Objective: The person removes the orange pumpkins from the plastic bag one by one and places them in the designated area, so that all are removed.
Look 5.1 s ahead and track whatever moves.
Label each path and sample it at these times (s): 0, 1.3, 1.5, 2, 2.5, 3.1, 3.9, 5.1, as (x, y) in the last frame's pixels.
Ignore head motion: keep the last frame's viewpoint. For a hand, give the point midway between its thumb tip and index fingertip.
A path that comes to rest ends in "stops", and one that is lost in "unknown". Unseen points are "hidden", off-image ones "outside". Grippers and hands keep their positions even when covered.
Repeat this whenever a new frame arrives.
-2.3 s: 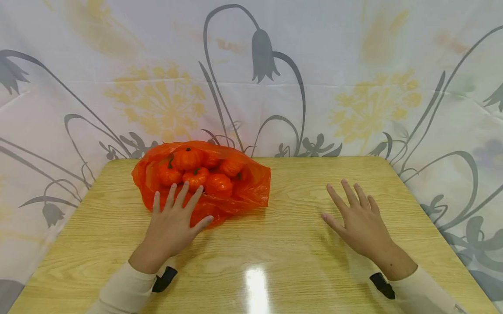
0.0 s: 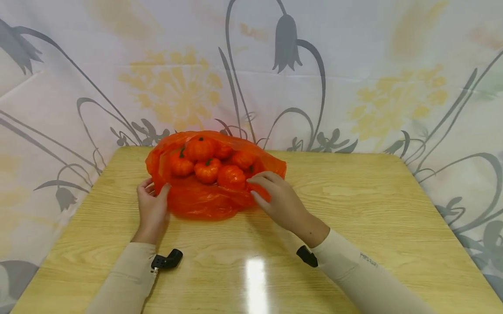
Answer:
small orange pumpkin: (231, 178) (230, 176) (230, 177) (225, 182) (223, 187) (236, 194) (285, 197) (318, 190)
right hand: (252, 188) (234, 172) (234, 176) (232, 182) (228, 186) (245, 199) (292, 203) (325, 193)

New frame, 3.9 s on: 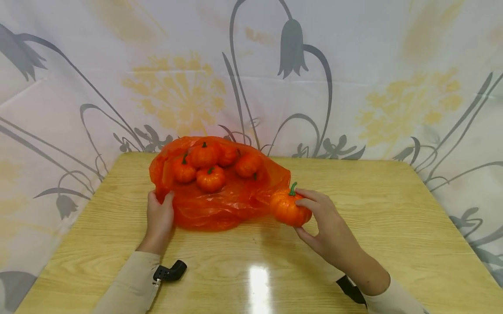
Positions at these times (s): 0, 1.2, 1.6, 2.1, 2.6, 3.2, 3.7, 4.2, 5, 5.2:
small orange pumpkin: (291, 207) (325, 199) stops
right hand: (298, 213) (332, 202) (327, 204) (328, 207) (330, 207) (327, 202) (310, 214) (296, 225) (241, 206) (231, 195)

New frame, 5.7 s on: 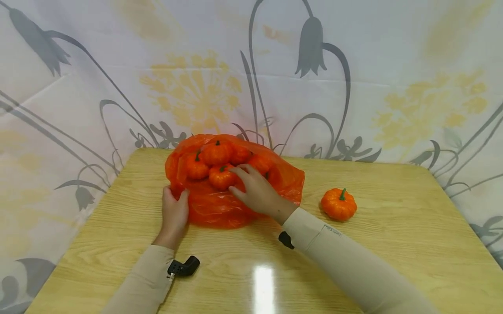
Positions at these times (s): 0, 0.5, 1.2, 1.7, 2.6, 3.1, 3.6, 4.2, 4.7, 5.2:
small orange pumpkin: (222, 176) (223, 175) (222, 174) (222, 177) (226, 183) (231, 186) (242, 203) (275, 219) (305, 218) (315, 217)
right hand: (231, 178) (228, 170) (225, 172) (226, 176) (229, 181) (236, 185) (249, 201) (282, 219) (311, 218) (320, 217)

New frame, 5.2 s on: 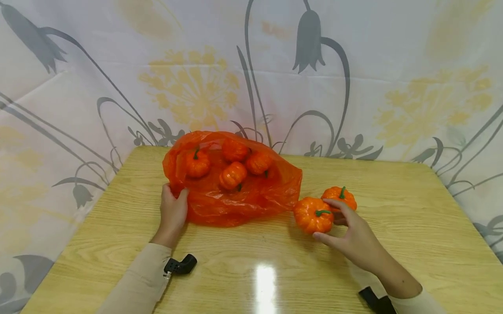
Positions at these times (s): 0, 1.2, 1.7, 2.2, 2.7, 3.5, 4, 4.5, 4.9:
small orange pumpkin: (340, 200) (345, 195) (349, 192) stops
small orange pumpkin: (314, 216) (325, 210) stops
right hand: (319, 216) (331, 210) (331, 210) (330, 212) (332, 211) (337, 206) (304, 212) (262, 212) (241, 194)

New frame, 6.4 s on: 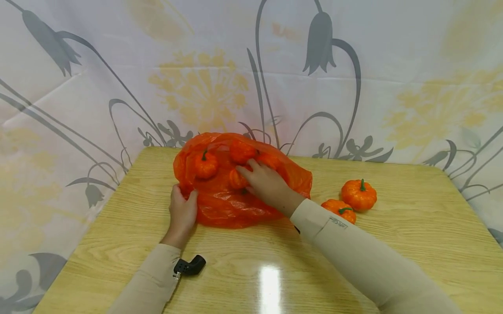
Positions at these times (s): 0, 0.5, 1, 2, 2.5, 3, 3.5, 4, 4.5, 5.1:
small orange pumpkin: (339, 214) (339, 214) (339, 214) (339, 214) (339, 214) (339, 214) (339, 212) (334, 200) (331, 190) (330, 189)
small orange pumpkin: (240, 178) (240, 175) (246, 185) (291, 211) (318, 228) (336, 253) (338, 246) (338, 229) (339, 219) (341, 218)
right hand: (243, 179) (246, 176) (252, 187) (299, 212) (326, 226) (344, 238) (346, 232) (347, 218) (350, 208) (353, 208)

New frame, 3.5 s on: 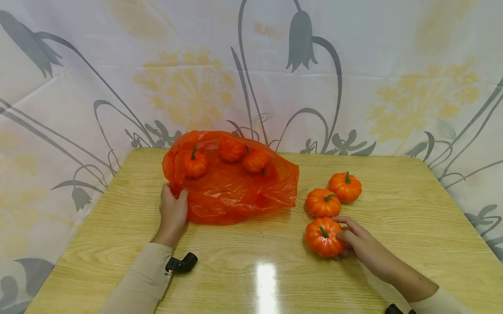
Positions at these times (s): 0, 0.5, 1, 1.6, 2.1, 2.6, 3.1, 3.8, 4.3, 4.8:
small orange pumpkin: (323, 203) (320, 193) (317, 183) stops
small orange pumpkin: (325, 237) (325, 221) (326, 211) stops
right hand: (333, 224) (334, 210) (336, 201) (339, 200) (329, 201) (265, 202) (223, 178) (204, 163) (202, 160) (195, 162)

